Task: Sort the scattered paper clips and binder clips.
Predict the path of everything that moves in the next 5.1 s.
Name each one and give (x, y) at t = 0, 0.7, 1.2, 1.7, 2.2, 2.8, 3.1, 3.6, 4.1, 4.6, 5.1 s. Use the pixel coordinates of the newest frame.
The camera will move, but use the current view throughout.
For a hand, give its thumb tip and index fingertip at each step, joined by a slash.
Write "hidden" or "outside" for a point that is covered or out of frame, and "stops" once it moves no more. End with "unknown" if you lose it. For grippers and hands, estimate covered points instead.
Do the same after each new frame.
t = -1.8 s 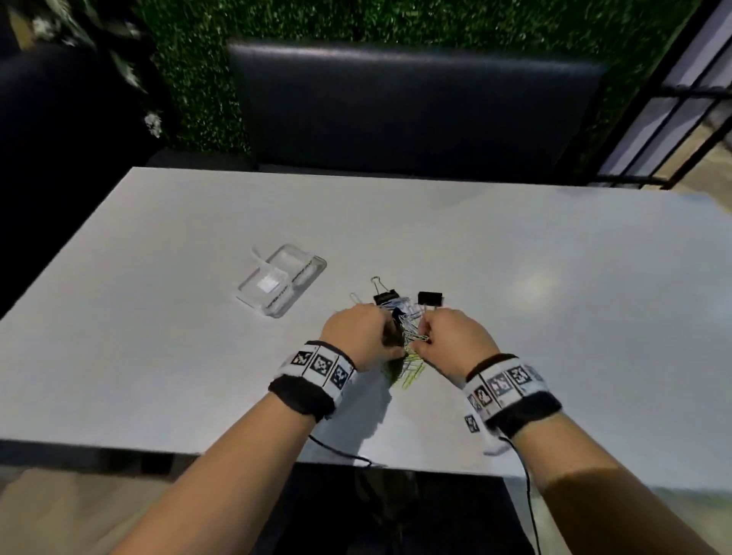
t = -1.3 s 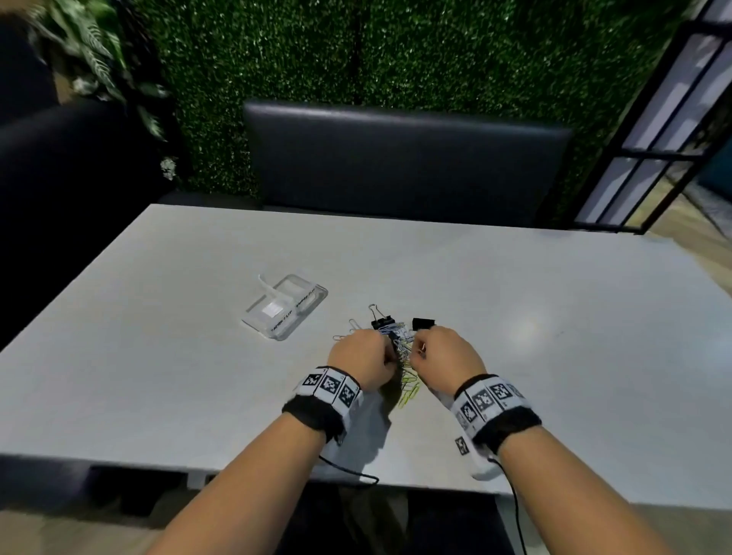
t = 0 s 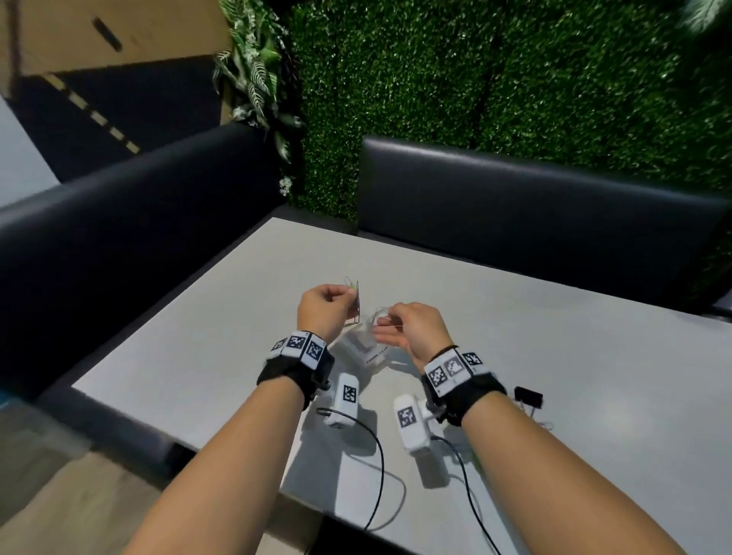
black binder clip: hidden (462, 412) (471, 414) (471, 419) (412, 386) (404, 394) stops
black binder clip: hidden hidden (525, 446) (576, 437) (584, 438) (599, 444) stops
bunch of colored paper clips: (361, 315) (486, 430) (486, 430) (486, 430) (486, 430) (486, 430) (488, 434) (494, 434) (500, 435) (506, 430) (506, 430)
left hand: (352, 296)/(353, 299) (429, 358)/(427, 354) (476, 421)/(479, 407) (473, 431)/(473, 401) (413, 398)/(404, 374) (486, 475)/(480, 439) (474, 454)/(474, 445) (475, 443)/(485, 447) (471, 420)/(477, 423) (384, 317)/(389, 321) (383, 316)/(384, 316)
right hand: (391, 313)/(387, 319) (475, 359)/(473, 366) (512, 452)/(513, 430) (569, 442)/(568, 424) (563, 438)/(571, 422) (499, 470)/(509, 456) (509, 464)/(516, 466) (511, 460)/(519, 466) (525, 443)/(526, 452) (438, 350)/(438, 349) (400, 337)/(398, 342)

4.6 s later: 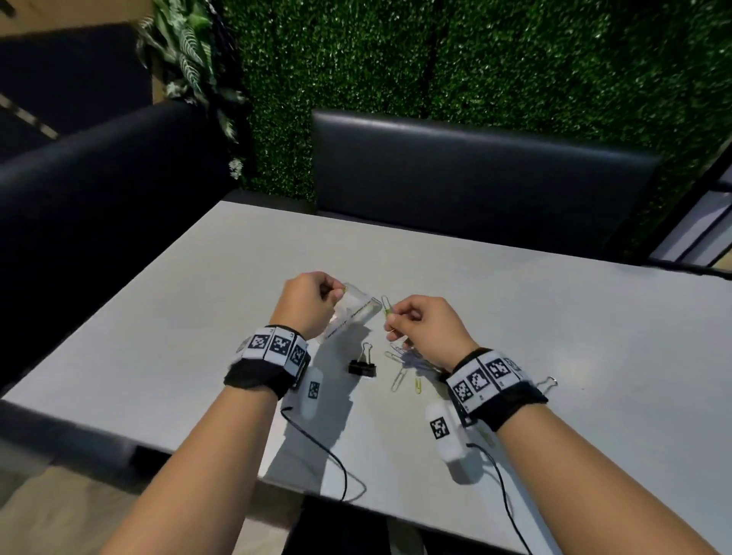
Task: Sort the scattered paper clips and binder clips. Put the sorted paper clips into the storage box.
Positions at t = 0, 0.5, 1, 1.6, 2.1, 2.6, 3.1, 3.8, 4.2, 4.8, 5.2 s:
black binder clip: hidden hidden hidden (479, 353) (485, 358) (497, 351) (493, 342) (499, 349) stops
black binder clip: (450, 373) (448, 372) (447, 372) (448, 372) (434, 354) (426, 328) (409, 316) (396, 318) stops
bunch of colored paper clips: (405, 366) (405, 366) (405, 366) (405, 366) (405, 366) (405, 366) (405, 366) (474, 391) (475, 394) (467, 376) (446, 374)
left hand: (337, 292)/(342, 295) (336, 290)/(337, 291) (438, 374)/(434, 360) (455, 396)/(452, 370) (441, 369)/(444, 345) (436, 339)/(430, 317) (417, 328)/(409, 313) (450, 394)/(454, 390) (453, 389)/(458, 388) (449, 368)/(443, 367) (390, 323)/(384, 327)
right hand: (392, 319)/(392, 318) (355, 310)/(353, 315) (457, 372)/(462, 357) (474, 357)/(475, 352) (501, 345)/(490, 347) (519, 340)/(507, 341) (485, 363)/(482, 357) (496, 404)/(491, 407) (490, 415)/(497, 408) (491, 385)/(496, 390) (444, 335)/(453, 337)

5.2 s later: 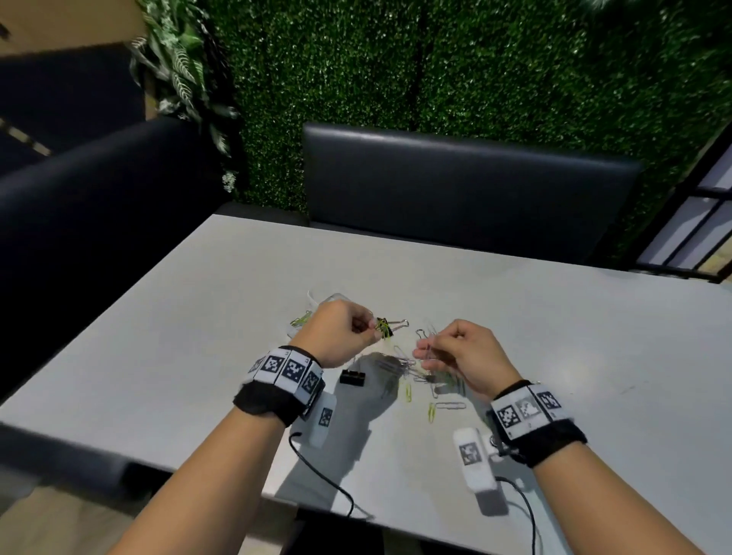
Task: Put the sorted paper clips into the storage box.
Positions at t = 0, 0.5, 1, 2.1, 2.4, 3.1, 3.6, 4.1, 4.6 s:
black binder clip: (432, 350) (431, 350) (429, 349) (458, 334) stops
bunch of colored paper clips: (421, 380) (421, 380) (421, 380) (421, 380) (421, 380) (442, 387) (439, 387) (441, 394) (441, 394)
left hand: (378, 332)/(372, 336) (304, 307)/(302, 309) (408, 339)/(405, 333) (400, 408)/(404, 362) (402, 402)/(399, 386) (422, 376)/(423, 367) (414, 369)/(418, 369) (405, 348)/(402, 350) (316, 299)/(314, 303)
right hand: (432, 343)/(440, 344) (334, 313)/(331, 315) (441, 342)/(442, 335) (466, 385)/(456, 368) (473, 403)/(465, 402) (442, 376)/(448, 371) (444, 378)/(451, 368) (460, 355)/(456, 364) (361, 305)/(358, 312)

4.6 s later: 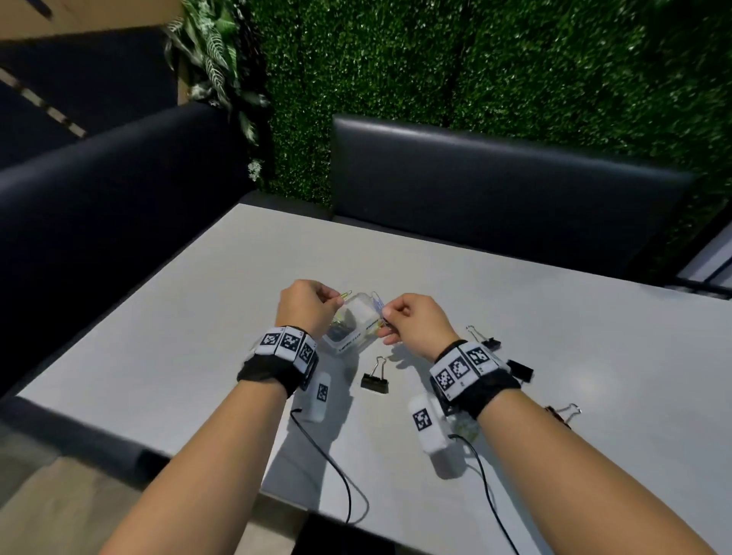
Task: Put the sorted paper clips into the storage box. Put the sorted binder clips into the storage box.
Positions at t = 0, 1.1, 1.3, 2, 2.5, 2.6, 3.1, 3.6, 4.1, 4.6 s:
bunch of colored paper clips: (469, 409) (469, 409) (469, 409) (472, 412) (469, 402) (473, 402) (457, 357) (346, 315) (334, 325) (334, 325)
left hand: (342, 299)/(340, 303) (434, 390)/(439, 372) (445, 429)/(438, 384) (463, 443)/(450, 374) (449, 405)/(452, 394) (447, 402)/(451, 394) (438, 363)/(434, 360) (331, 314)/(326, 311) (418, 356)/(432, 353) (441, 416)/(440, 390)
right hand: (389, 310)/(386, 316) (524, 395)/(490, 378) (532, 410)/(493, 383) (519, 394)/(511, 370) (488, 408)/(485, 403) (492, 404)/(489, 407) (485, 373)/(486, 372) (364, 320)/(366, 319) (491, 359)/(473, 357) (519, 415)/(493, 397)

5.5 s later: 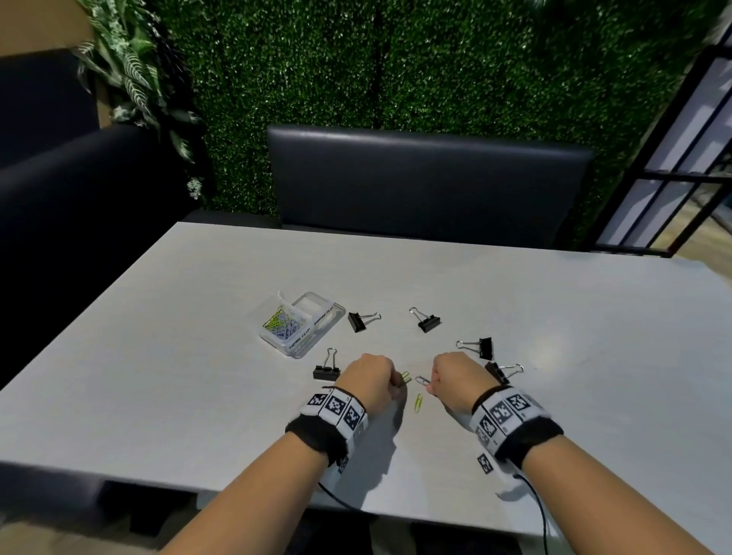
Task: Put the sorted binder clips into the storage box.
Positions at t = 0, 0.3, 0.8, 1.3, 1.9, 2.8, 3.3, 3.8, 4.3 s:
left hand: (395, 386)/(398, 384) (386, 363)/(395, 373) (404, 391)/(390, 392) (380, 396)/(381, 383) (401, 384)/(379, 381) (402, 350)/(400, 352) (406, 373)/(394, 386) (326, 306)/(332, 314) (264, 269)/(270, 292)
right hand: (427, 381)/(439, 383) (441, 375)/(446, 378) (442, 379)/(441, 372) (413, 387)/(432, 393) (423, 383)/(437, 374) (448, 362)/(449, 363) (443, 353)/(449, 361) (368, 311)/(369, 320) (293, 278)/(295, 288)

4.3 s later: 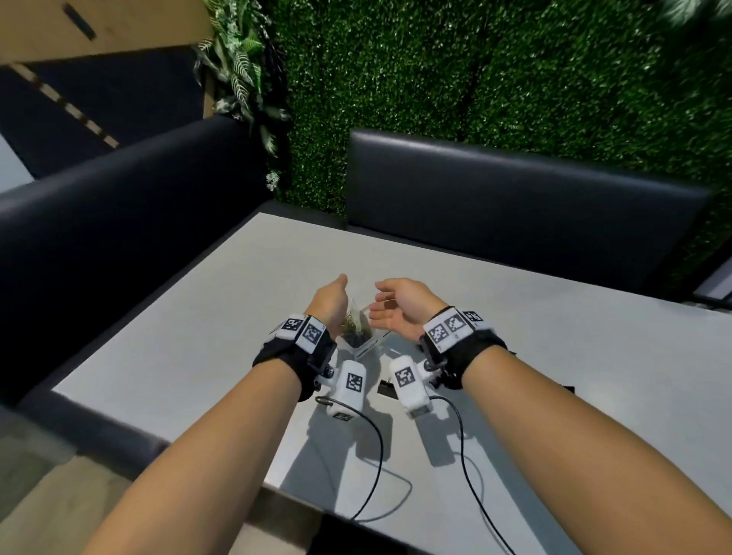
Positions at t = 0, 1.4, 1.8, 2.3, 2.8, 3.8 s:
black binder clip: hidden hidden hidden (512, 356) (498, 361) (430, 296)
black binder clip: (566, 395) (566, 395) (566, 395) (566, 395) (566, 395) (518, 365)
black binder clip: (388, 389) (374, 311) (374, 314) (373, 317) (373, 317) hidden
black binder clip: (596, 428) (596, 428) (596, 428) (598, 428) (599, 427) (526, 377)
black binder clip: hidden (404, 308) (394, 311) (381, 316) (381, 316) hidden
left hand: (346, 275)/(345, 297) (383, 292)/(371, 283) (418, 315)/(427, 309) (513, 364)/(512, 350) (494, 367)/(495, 355) (433, 302)/(432, 295)
right hand: (374, 288)/(374, 299) (406, 318)/(406, 315) (431, 322)/(431, 309) (547, 423)/(586, 404) (611, 437)/(589, 424) (505, 380)/(513, 363)

